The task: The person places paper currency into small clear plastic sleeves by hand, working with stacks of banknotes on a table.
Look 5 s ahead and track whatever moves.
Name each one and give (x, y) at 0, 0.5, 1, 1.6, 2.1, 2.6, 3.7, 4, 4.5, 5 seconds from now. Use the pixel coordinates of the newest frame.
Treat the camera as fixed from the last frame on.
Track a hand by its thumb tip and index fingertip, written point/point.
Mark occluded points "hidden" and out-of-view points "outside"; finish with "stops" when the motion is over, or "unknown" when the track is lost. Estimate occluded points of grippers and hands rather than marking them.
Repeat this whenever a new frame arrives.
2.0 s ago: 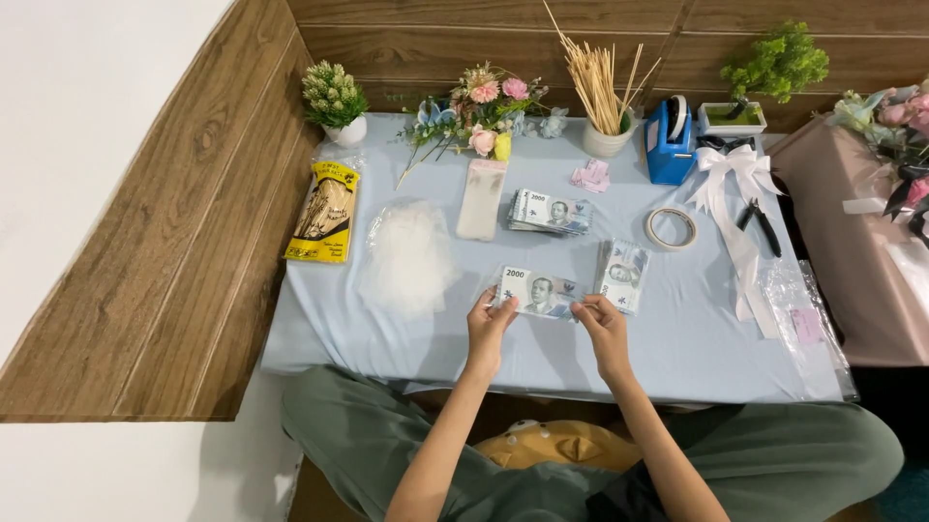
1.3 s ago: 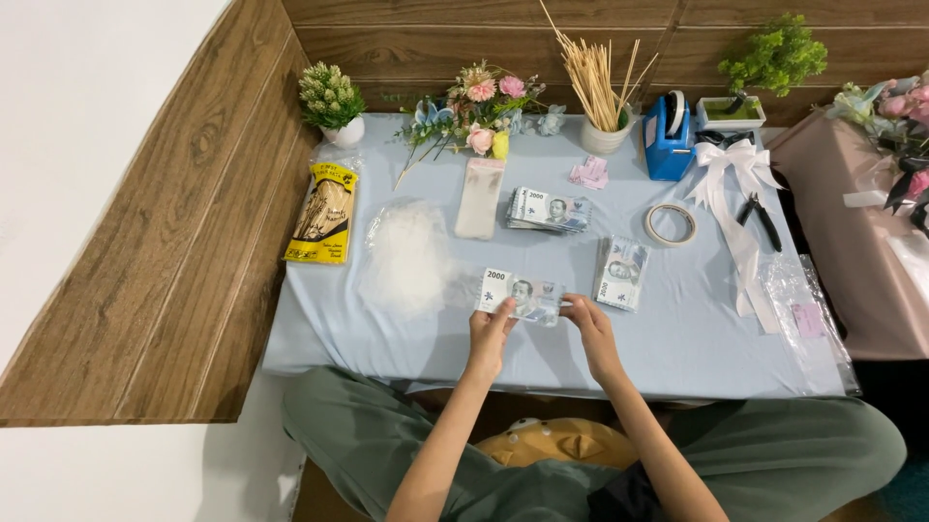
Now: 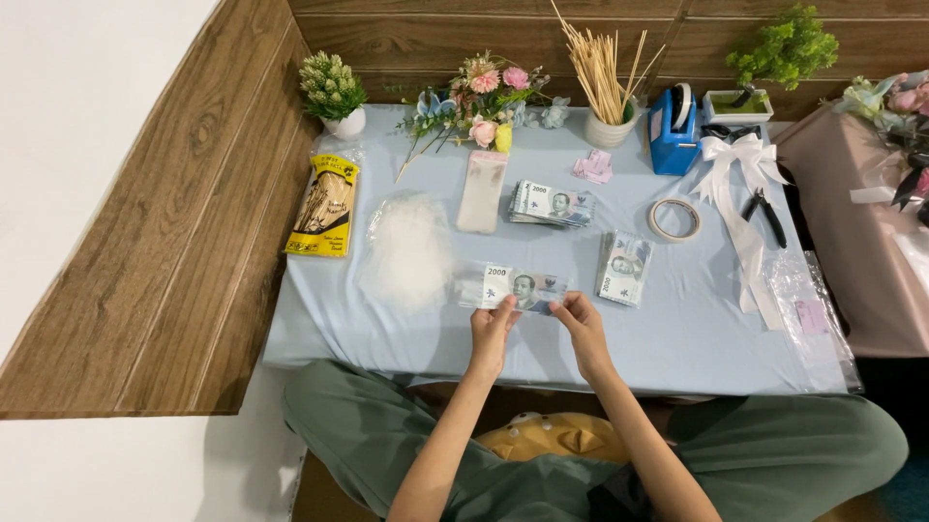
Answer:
2000 rupiah banknote: (524, 290) (518, 288) (520, 287) (515, 292) (513, 291) (616, 255) (527, 300) stops
clear plastic sleeve: (512, 289) (522, 288) (525, 287) (522, 292) (520, 292) (616, 255) (527, 303) stops
left hand: (514, 294)/(510, 288) (518, 287)/(513, 290) (507, 291)/(504, 288) (508, 293)/(505, 294) (513, 295)/(508, 293) (482, 302)/(477, 288) (518, 330)/(519, 330) (515, 330)/(516, 330) (514, 331)/(514, 330) (510, 330)/(513, 322)
right hand: (550, 302)/(553, 304) (556, 296)/(554, 302) (559, 296)/(555, 300) (550, 306)/(550, 305) (554, 301)/(554, 302) (578, 278)/(576, 273) (545, 336)/(548, 335) (542, 331)/(547, 331) stops

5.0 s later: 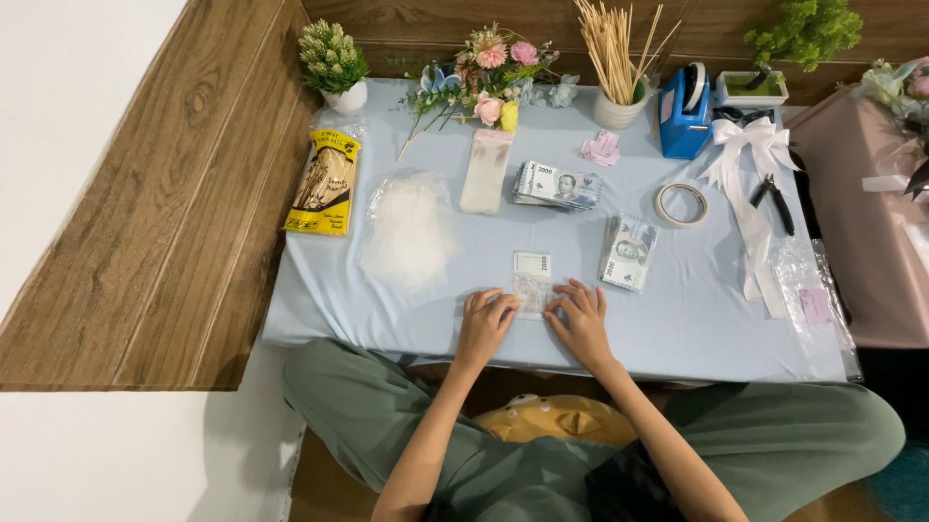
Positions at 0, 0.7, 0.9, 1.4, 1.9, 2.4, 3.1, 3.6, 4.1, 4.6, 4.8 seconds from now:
2000 rupiah banknote: (531, 284) (530, 282) (530, 284) (532, 282) (530, 281) (578, 282) (632, 253) (638, 266) stops
clear plastic sleeve: (531, 286) (530, 283) (530, 285) (532, 283) (530, 282) (578, 282) (632, 253) (638, 266) stops
left hand: (513, 312)/(516, 304) (511, 315)/(522, 310) (508, 313)/(516, 300) (508, 310)/(514, 297) (530, 315)/(531, 306) (547, 290)/(552, 271) (524, 307)/(526, 285) (514, 299)/(519, 281) (406, 276)/(402, 258) (418, 284)/(418, 268) (438, 295)/(441, 280)
right hand: (544, 313)/(551, 312) (542, 314)/(541, 310) (543, 313)/(538, 298) (544, 310)/(548, 296) (547, 309)/(556, 295) (586, 286)/(588, 279) (643, 256)/(673, 227) (638, 255)/(655, 239) (548, 296)/(546, 286) (464, 297)/(452, 265) (462, 283)/(459, 272)

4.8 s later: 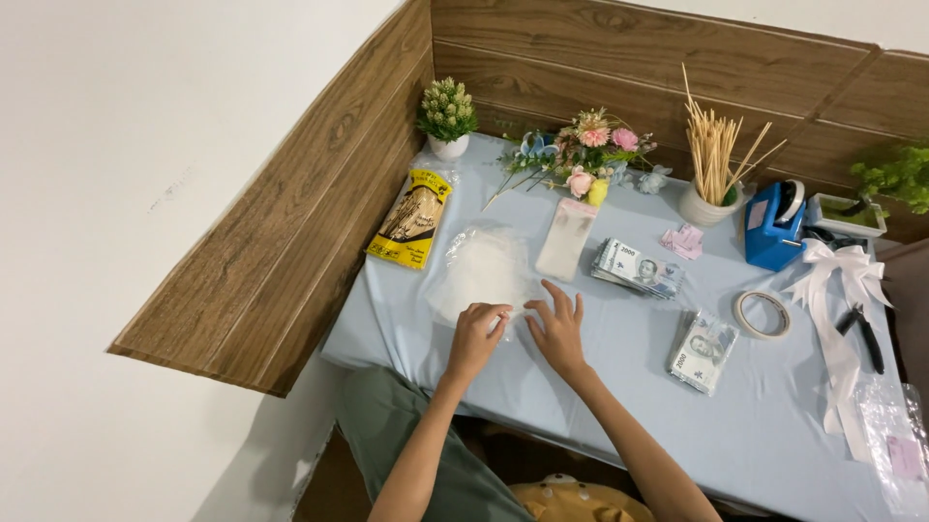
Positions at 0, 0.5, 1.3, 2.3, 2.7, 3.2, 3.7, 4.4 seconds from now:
clear plastic sleeve: (491, 294) (544, 321) (588, 342) (596, 342) (598, 343) (596, 340) (591, 340) (580, 335)
left hand: (505, 322)/(513, 309) (508, 315)/(511, 300) (547, 331)/(548, 316) (545, 315)/(547, 295) (555, 319)/(558, 299) (550, 317)/(552, 297) (548, 316)/(550, 297) (536, 305)/(538, 281)
right hand: (529, 317)/(529, 306) (594, 326)/(593, 326) (640, 343)/(638, 342) (667, 348)/(651, 338) (631, 358)/(643, 373) (637, 356)/(639, 359) (635, 349)/(637, 358) (627, 371)/(628, 375)

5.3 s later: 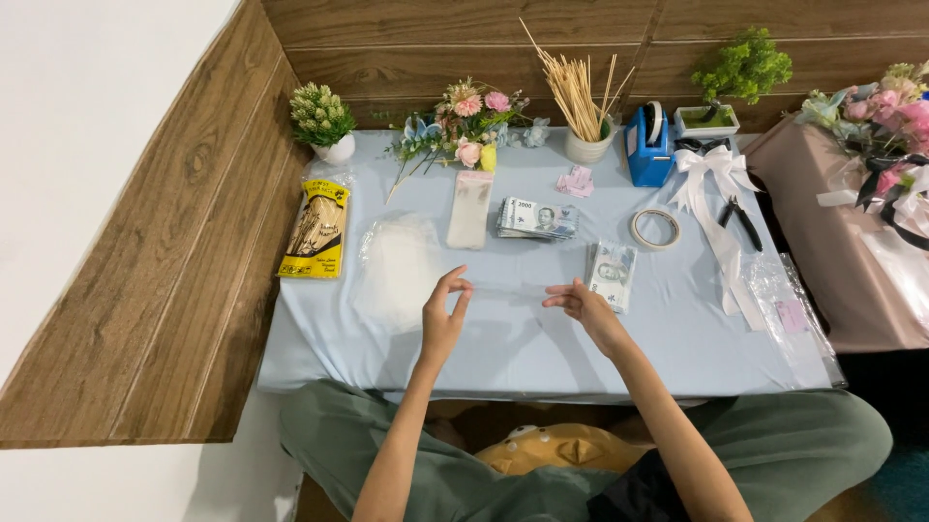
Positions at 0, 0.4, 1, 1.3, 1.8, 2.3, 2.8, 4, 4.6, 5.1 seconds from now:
clear plastic sleeve: (509, 291) (493, 299) (507, 279) (490, 300) (481, 303) (479, 301) (470, 313) (493, 306) (503, 303) (511, 307)
2000 rupiah banknote: (539, 218) (539, 218) (539, 218) (539, 218) (539, 218) (541, 219) (558, 284) (537, 307) (526, 307) (514, 307)
left hand: (468, 290)/(467, 269) (445, 300)/(447, 290) (434, 300)/(430, 268) (493, 302)/(489, 282) (475, 304)/(475, 294) (476, 304)/(478, 294) (473, 308)/(474, 297) (490, 301)/(489, 288) (496, 300)/(492, 293) (510, 300)/(498, 296)
right hand: (578, 279)/(547, 289) (553, 289)/(537, 300) (543, 298)/(533, 292) (532, 313)/(521, 307) (583, 222)/(594, 217) (581, 231)/(588, 231) (601, 299)/(602, 298) (577, 311)/(576, 311) (562, 311)/(562, 310) (549, 313)/(549, 313)

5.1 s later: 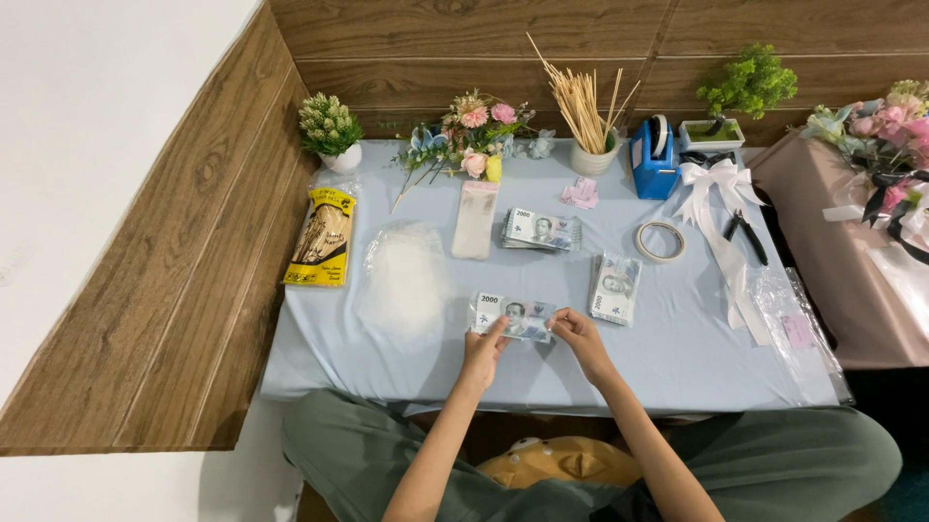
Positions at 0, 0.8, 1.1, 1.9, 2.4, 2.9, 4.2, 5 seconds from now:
clear plastic sleeve: (511, 318) (510, 320) (507, 322) (535, 287) (527, 305) (522, 305) (523, 309) (523, 313)
2000 rupiah banknote: (514, 318) (505, 320) (501, 321) (535, 284) (526, 298) (522, 297) (523, 309) (523, 313)
left hand: (511, 311)/(498, 306) (523, 314)/(510, 310) (524, 322)/(509, 311) (500, 314)/(498, 298) (510, 343)/(511, 328) (508, 350)/(513, 346) (514, 321)/(514, 320) (512, 342)/(510, 302)
right hand: (549, 324)/(549, 324) (540, 327)/(539, 329) (532, 328)/(536, 329) (546, 316)/(546, 312) (555, 354)/(550, 343) (533, 355)/(536, 354) (529, 329)/(535, 307) (537, 330)/(538, 296)

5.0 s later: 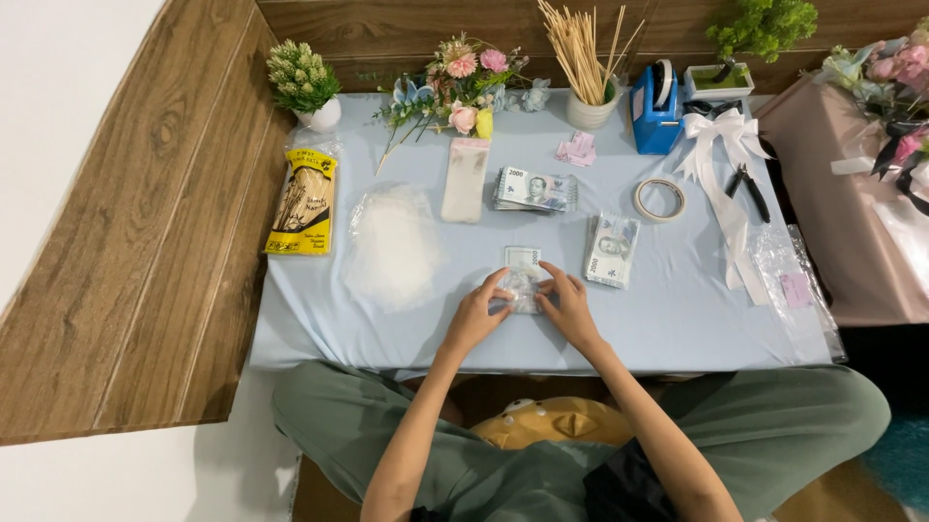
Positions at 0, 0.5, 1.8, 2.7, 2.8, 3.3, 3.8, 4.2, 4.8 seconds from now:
clear plastic sleeve: (523, 280) (523, 279) (522, 279) (534, 276) (538, 278) (616, 253) stops
2000 rupiah banknote: (523, 280) (523, 279) (522, 279) (534, 276) (538, 278) (616, 253) stops
left hand: (511, 311)/(509, 269) (508, 304)/(506, 266) (504, 304)/(510, 293) (515, 298)/(517, 294) (514, 292)/(519, 285) (498, 302)/(500, 286) (494, 302)/(496, 286) (417, 278)/(411, 260) (389, 280)/(385, 280)
right hand: (537, 297)/(538, 261) (536, 308)/(546, 269) (534, 303)/(523, 292) (551, 305)/(543, 295) (555, 296)/(550, 290) (636, 234)/(641, 226) (645, 232)/(659, 213) (602, 284)/(596, 272) (563, 287)/(555, 282)

